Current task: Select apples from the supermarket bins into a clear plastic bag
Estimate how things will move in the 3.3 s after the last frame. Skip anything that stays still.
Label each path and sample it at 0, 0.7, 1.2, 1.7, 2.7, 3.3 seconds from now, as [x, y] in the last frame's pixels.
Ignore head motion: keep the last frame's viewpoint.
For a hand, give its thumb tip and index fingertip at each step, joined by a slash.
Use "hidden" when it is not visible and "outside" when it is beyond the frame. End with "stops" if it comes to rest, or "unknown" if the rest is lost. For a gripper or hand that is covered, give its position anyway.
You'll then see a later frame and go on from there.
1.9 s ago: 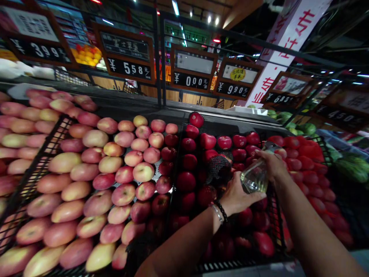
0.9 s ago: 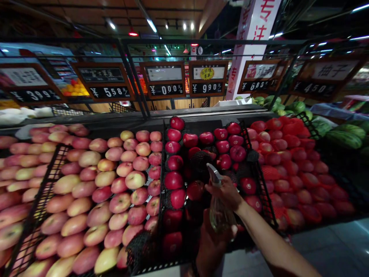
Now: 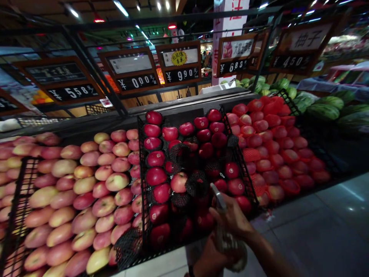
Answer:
clear spray bottle: [228, 235] [252, 239] [218, 270] outside [243, 274] [186, 264]
left hand: [244, 261]/[232, 230] outside/[249, 244] outside/[218, 273] outside unknown
right hand: [211, 208]/[216, 208] [244, 206]/[246, 209] [212, 233]/[217, 239] [143, 266]/[147, 265] [245, 234]/[248, 237] [178, 232]/[185, 237]

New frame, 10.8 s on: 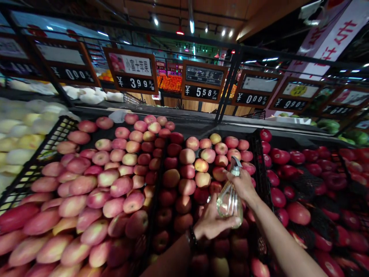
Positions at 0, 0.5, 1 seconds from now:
clear spray bottle: [230, 199] [209, 179] [183, 181]
left hand: [241, 222]/[228, 198] [216, 193]/[208, 181] [189, 190]/[186, 177]
right hand: [225, 171]/[230, 177] [205, 156]/[208, 159] [171, 161]/[175, 160]

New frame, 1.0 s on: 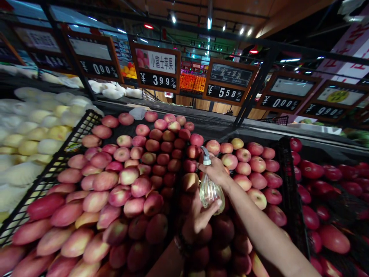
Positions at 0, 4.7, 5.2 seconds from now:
clear spray bottle: [210, 188] outside outside
left hand: [222, 200]/[213, 184] outside unknown
right hand: [197, 164]/[200, 163] [200, 264]/[203, 271] [285, 276]/outside

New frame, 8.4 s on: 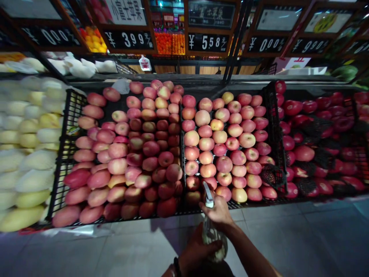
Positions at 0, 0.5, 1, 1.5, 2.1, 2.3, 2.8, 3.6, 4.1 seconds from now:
clear spray bottle: [213, 230] [215, 238] [241, 240] [268, 242] [241, 250] [239, 254] [205, 258] [205, 254] [232, 245]
left hand: [221, 244]/[217, 224] [220, 254]/[215, 236] [247, 255]/[232, 222] outside/[259, 246] outside/[236, 255] outside/[235, 258] outside/[206, 259] outside/[201, 262] outside/[219, 251]
right hand: [201, 204]/[203, 201] [211, 203]/[215, 208] unknown

